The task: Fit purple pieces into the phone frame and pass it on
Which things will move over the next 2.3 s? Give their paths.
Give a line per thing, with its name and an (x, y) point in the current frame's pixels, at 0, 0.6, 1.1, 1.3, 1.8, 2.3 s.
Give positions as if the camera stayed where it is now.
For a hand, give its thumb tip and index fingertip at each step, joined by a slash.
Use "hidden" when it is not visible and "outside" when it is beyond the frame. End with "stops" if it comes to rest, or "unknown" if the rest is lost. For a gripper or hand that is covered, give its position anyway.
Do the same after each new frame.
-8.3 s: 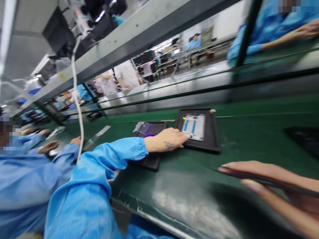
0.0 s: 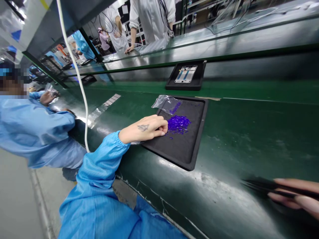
left hand: (165, 131)/(164, 134) (168, 132)/(164, 134) outside unknown

